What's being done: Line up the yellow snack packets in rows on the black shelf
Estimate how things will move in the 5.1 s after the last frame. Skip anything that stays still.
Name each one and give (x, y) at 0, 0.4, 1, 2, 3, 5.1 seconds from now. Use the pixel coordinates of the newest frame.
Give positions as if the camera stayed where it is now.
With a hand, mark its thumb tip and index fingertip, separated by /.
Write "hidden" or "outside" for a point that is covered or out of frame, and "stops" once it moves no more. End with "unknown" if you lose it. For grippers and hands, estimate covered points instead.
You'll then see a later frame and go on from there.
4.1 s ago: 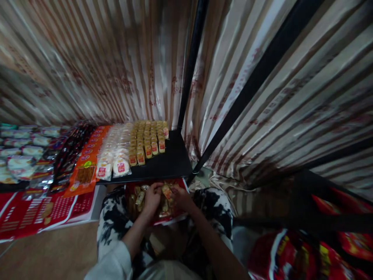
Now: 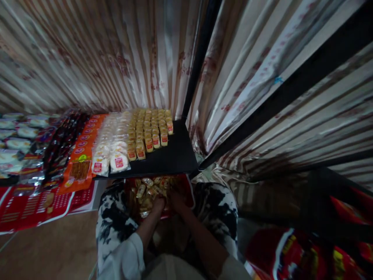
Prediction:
yellow snack packet with red label: hidden hidden (166, 191) (179, 155) (172, 133) (171, 132)
right hand: (169, 198)/(166, 197) (167, 193)/(167, 194) (167, 194)/(165, 189) (181, 157)/(184, 150) (174, 133)/(176, 127) (157, 189)/(157, 184)

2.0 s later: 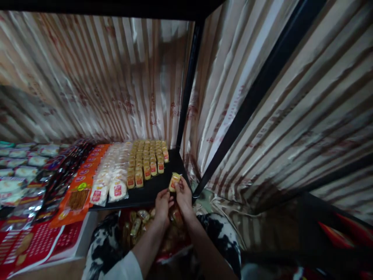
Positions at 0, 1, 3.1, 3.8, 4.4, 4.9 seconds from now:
yellow snack packet with red label: (174, 182) (167, 159) stops
yellow snack packet with red label: hidden hidden hidden (160, 217) (166, 196) (172, 170)
left hand: (169, 193)/(168, 191) (170, 165)/(168, 162) unknown
right hand: (176, 183)/(178, 176) (169, 161)/(171, 156) (153, 222)/(152, 217) (164, 209)/(164, 219) (167, 201)/(168, 194) (175, 173)/(175, 166)

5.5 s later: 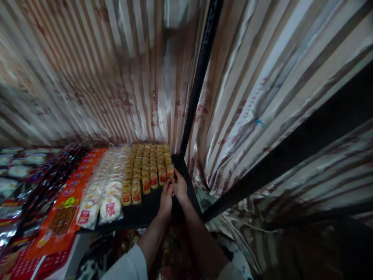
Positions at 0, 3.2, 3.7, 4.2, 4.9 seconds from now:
yellow snack packet with red label: hidden hidden (161, 258) (168, 232) (179, 175)
left hand: (171, 185)/(171, 178) (167, 239)/(166, 241) (155, 252)/(153, 239) (165, 240)/(159, 230) (173, 185)/(174, 176)
right hand: (172, 176)/(172, 168) (174, 248)/(171, 235) (174, 253)/(169, 234) (169, 234)/(174, 216) (181, 178)/(183, 170)

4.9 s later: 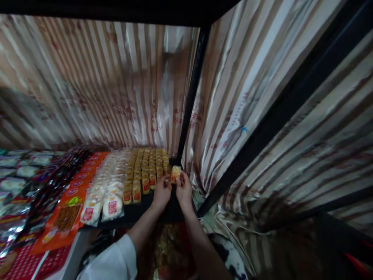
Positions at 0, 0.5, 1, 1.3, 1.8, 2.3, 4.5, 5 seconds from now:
yellow snack packet with red label: (175, 174) (175, 156) (171, 155) stops
left hand: (170, 184)/(171, 176) (170, 170)/(172, 164) (170, 167)/(172, 162) (171, 167)/(172, 162) (171, 166)/(173, 163) (175, 189)/(179, 178) (135, 237)/(138, 233) (145, 240)/(149, 233)
right hand: (178, 178)/(179, 171) (177, 158)/(176, 153) (173, 158)/(173, 155) (172, 158)/(172, 157) (173, 158)/(173, 155) (176, 179)/(175, 174) unknown

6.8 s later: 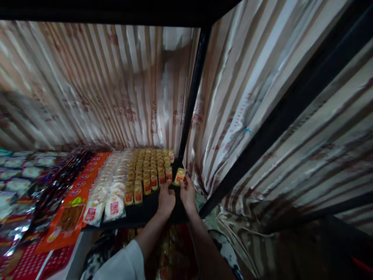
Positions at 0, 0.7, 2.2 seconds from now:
yellow snack packet with red label: (180, 177) (175, 159) (172, 160)
left hand: (172, 191)/(174, 183) (172, 179)/(175, 171) (173, 201)/(178, 194)
right hand: (182, 180)/(183, 174) (176, 163)/(176, 159) (180, 177)/(178, 173)

